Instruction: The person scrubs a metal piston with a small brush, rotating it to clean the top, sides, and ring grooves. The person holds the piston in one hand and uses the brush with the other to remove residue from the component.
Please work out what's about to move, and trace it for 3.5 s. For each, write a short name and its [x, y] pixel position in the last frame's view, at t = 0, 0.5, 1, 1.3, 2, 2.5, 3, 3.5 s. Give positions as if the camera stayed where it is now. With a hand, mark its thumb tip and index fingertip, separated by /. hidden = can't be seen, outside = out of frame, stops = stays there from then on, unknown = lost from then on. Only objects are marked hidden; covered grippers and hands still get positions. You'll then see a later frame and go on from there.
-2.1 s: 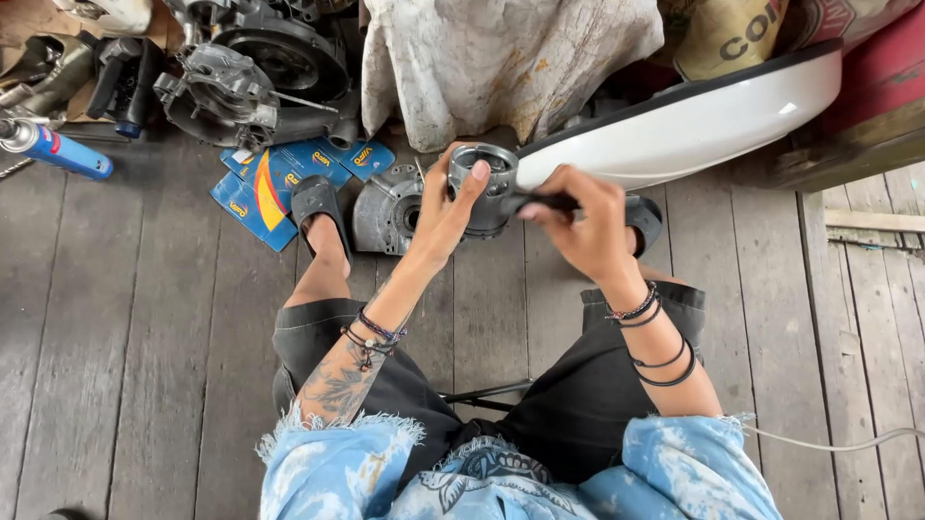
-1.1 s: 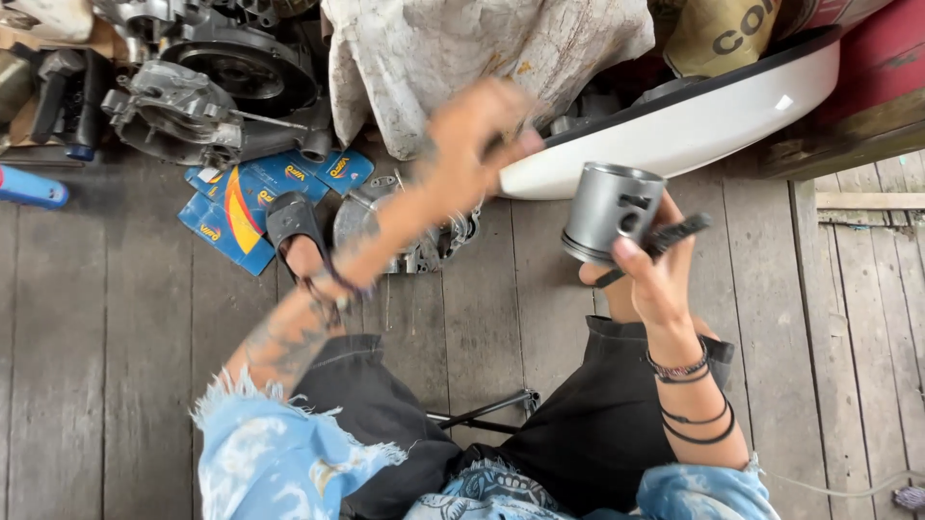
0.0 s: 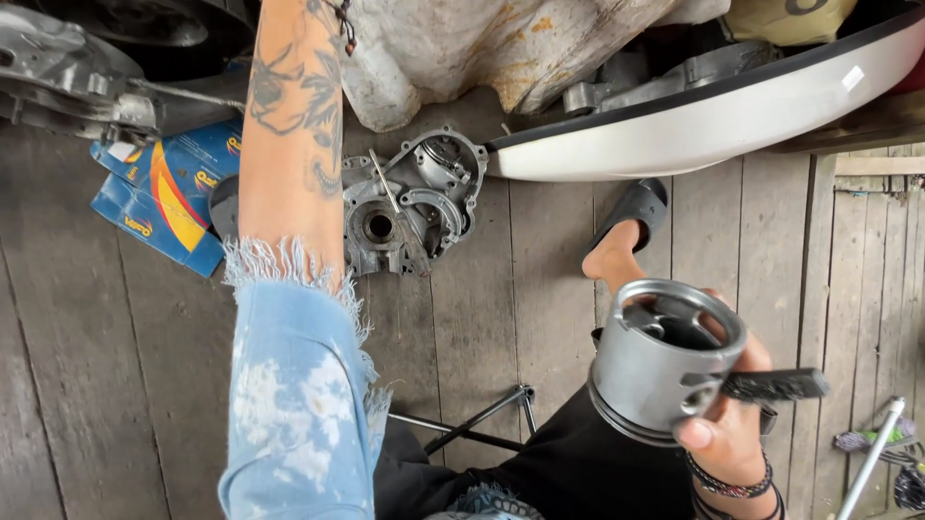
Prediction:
silver metal piston: [665, 361] [581, 366] [568, 366] [516, 382] [473, 329] [485, 318] [503, 383] [525, 400]
small black brush: [752, 386] [664, 379] [657, 387] [586, 411] [595, 339] [608, 401] [658, 425] [689, 448]
right hand: [687, 429]/[695, 307] [599, 422]/[581, 336] [571, 425]/[562, 320] [512, 463]/[523, 346] [524, 359]/[546, 335] [520, 464]/[536, 393] [555, 497]/[577, 413] [598, 514]/[622, 415]

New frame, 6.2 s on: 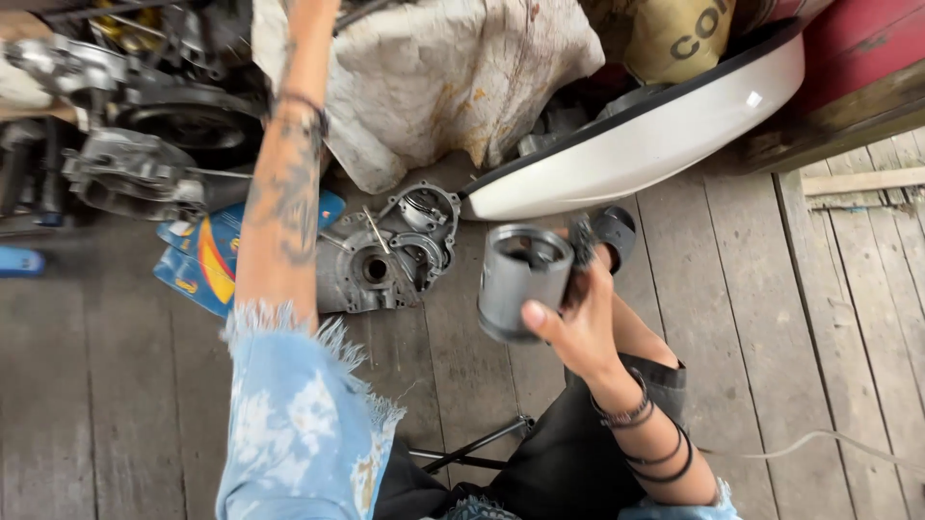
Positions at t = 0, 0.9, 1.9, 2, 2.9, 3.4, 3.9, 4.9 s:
silver metal piston: [523, 282] [415, 288] [416, 315] [409, 323] [411, 318] [414, 329] [409, 321] [431, 325]
small black brush: [581, 248] [504, 277] [502, 337] [501, 353] [504, 351] [526, 312] [547, 290] [543, 301]
left hand: outside [377, 261]/[437, 246] [390, 293]/[423, 277] [386, 294]/[430, 291] [374, 294]/[430, 277] [420, 333]/[421, 282] [414, 325]/[404, 275] [426, 328]/[431, 276]
right hand: [520, 312]/[537, 242] [499, 276]/[470, 264] [451, 343]/[469, 333] [450, 358]/[465, 353] [453, 349]/[471, 350] [466, 355]/[487, 326] [476, 312]/[501, 295] [457, 386]/[493, 310]

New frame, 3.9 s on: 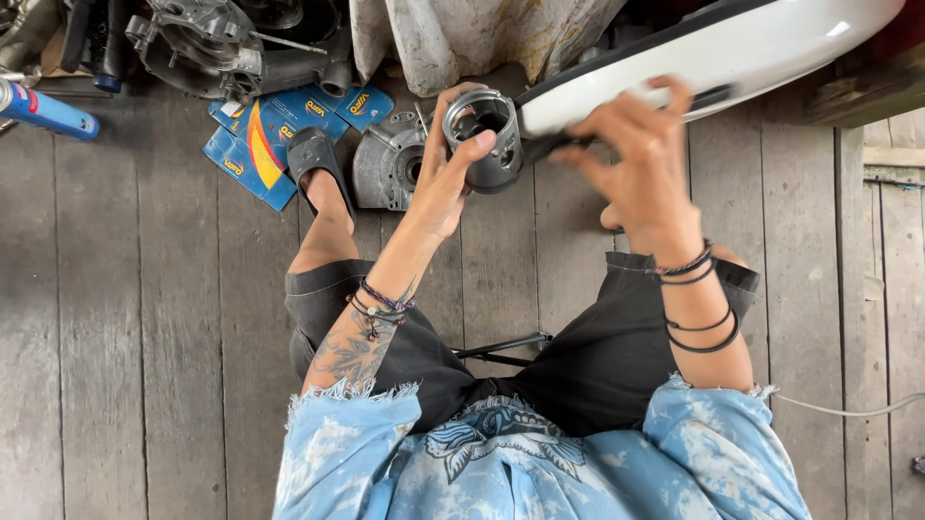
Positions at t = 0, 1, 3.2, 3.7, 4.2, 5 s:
silver metal piston: [484, 140] [506, 142] [572, 135] [578, 129] [581, 114] [485, 124]
small black brush: [622, 127] [631, 107] [631, 89] [641, 81] [646, 62] [535, 96]
left hand: [492, 139]/[484, 95] [505, 138]/[512, 95] unknown
right hand: [544, 150]/[573, 133] [533, 188]/[571, 130] [565, 159]/[589, 70] [570, 153]/[595, 59] [573, 139]/[600, 49] [529, 114]/[511, 77]

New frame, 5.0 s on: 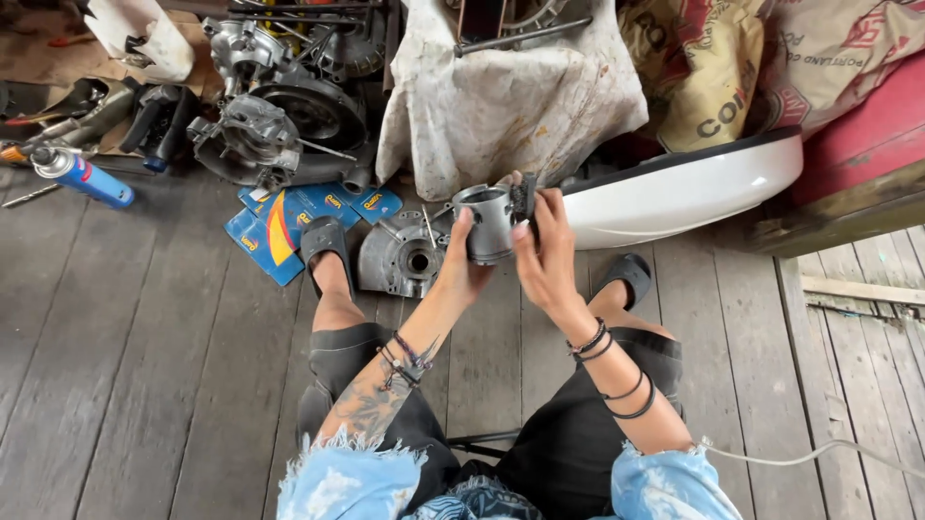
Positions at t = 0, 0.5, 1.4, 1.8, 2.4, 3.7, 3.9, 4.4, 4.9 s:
silver metal piston: [487, 222] [475, 213] [493, 220] [494, 222] [495, 218] [493, 218] [495, 218] [506, 223] [507, 231]
small black brush: [528, 205] [538, 255] [581, 224] [587, 222] [580, 220] [570, 227] [585, 217] [580, 226] [599, 220]
left hand: [477, 190]/[503, 184] [455, 186]/[490, 196] [486, 214]/[493, 193] [495, 223]/[498, 194] [506, 227]/[499, 183] [487, 216]/[492, 180] [492, 219]/[494, 179] [503, 230]/[509, 184] [500, 235]/[511, 192]
right hand: [523, 217]/[509, 191] [499, 237]/[508, 236] [553, 228]/[552, 215] [529, 242]/[555, 220] [518, 248]/[548, 224] [511, 256]/[540, 231] [520, 248]/[551, 223] [526, 256]/[554, 229] [537, 251]/[564, 224]

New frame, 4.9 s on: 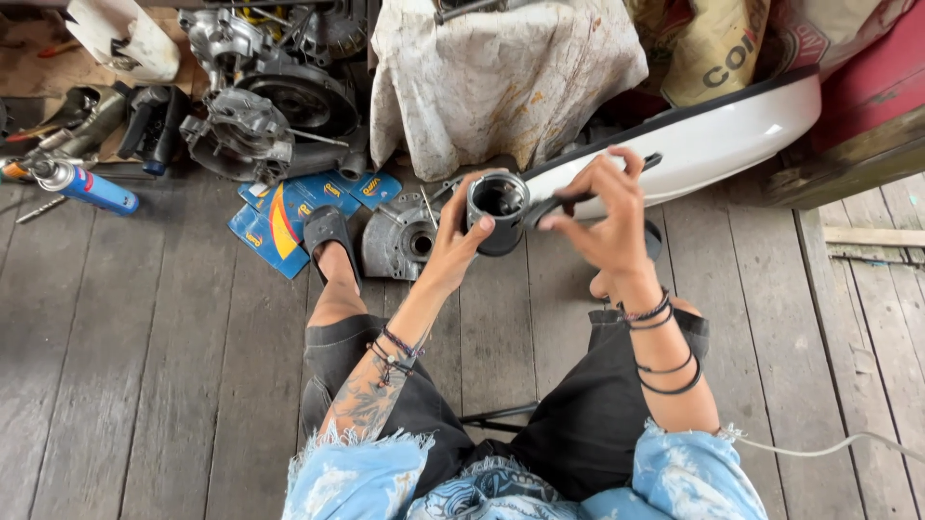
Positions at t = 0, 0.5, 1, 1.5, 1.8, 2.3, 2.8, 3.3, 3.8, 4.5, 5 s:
silver metal piston: [497, 211] [479, 216] [466, 207] [469, 216] [471, 216] [474, 221] [480, 229] [478, 234] [473, 212] stops
small black brush: [593, 191] [604, 175] [538, 233] [538, 250] [542, 251] [551, 247] [562, 241] [555, 243] [554, 211] [564, 206] [547, 222]
left hand: [490, 216]/[499, 169] [440, 188]/[504, 192] [443, 184]/[462, 172] [474, 178]/[461, 183] [478, 186]/[485, 198] [466, 186]/[480, 201] [472, 183]/[499, 195] [482, 210]/[497, 203] [484, 205]/[486, 173] [491, 208]/[484, 170] [471, 196]/[488, 177]
right hand: [531, 229]/[557, 199] [586, 167]/[592, 166] [508, 221]/[511, 220] [496, 243]/[508, 244] [499, 247]/[511, 246] [506, 244]/[517, 245] [515, 234]/[528, 238] [515, 243]/[527, 246] [521, 227]/[528, 212] [518, 231]/[534, 213] [505, 249]/[520, 229]

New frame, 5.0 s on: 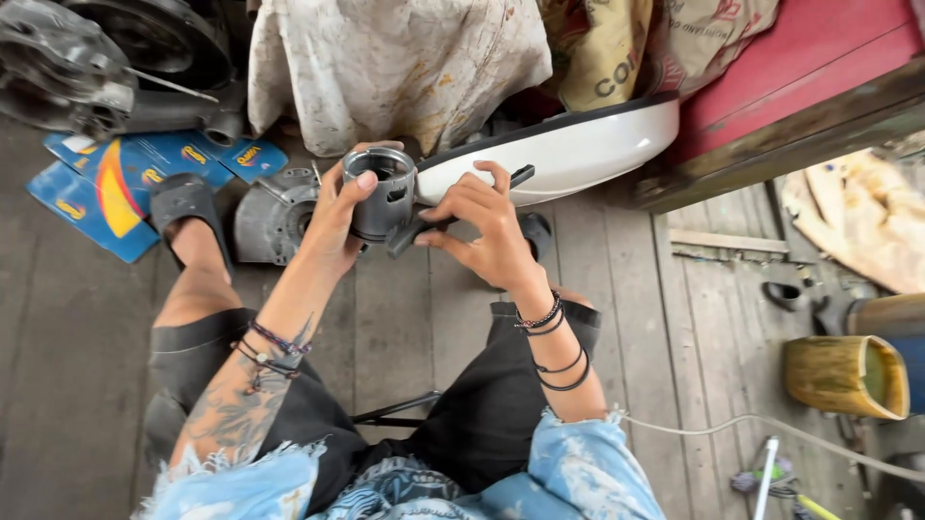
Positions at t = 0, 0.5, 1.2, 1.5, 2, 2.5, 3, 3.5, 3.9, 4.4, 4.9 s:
silver metal piston: [379, 194] [387, 199] [398, 194] [399, 199] [408, 199] [392, 198] [390, 207] [394, 202] [387, 200] [375, 199] [369, 202]
small black brush: [460, 209] [475, 201] [473, 209] [486, 195] [499, 193] [480, 198] [478, 208] [472, 225] [479, 216] [469, 228] [475, 226]
left hand: [377, 174]/[396, 155] [384, 171]/[408, 162] [367, 144]/[410, 155] [366, 145]/[419, 153] [373, 149]/[423, 144] [354, 156]/[406, 142] [379, 175]/[410, 155] [387, 169]/[409, 164] [376, 172]/[379, 167] [362, 171]/[360, 164] [329, 150]/[390, 161]
right hand: [414, 236]/[430, 216] [429, 229]/[444, 209] [427, 232]/[442, 212] [447, 206]/[461, 193] [452, 207]/[468, 191] [432, 218]/[444, 201] [429, 219]/[444, 206] [429, 218]/[445, 212] [430, 214]/[447, 211] [422, 223]/[441, 223] [431, 219]/[444, 219]

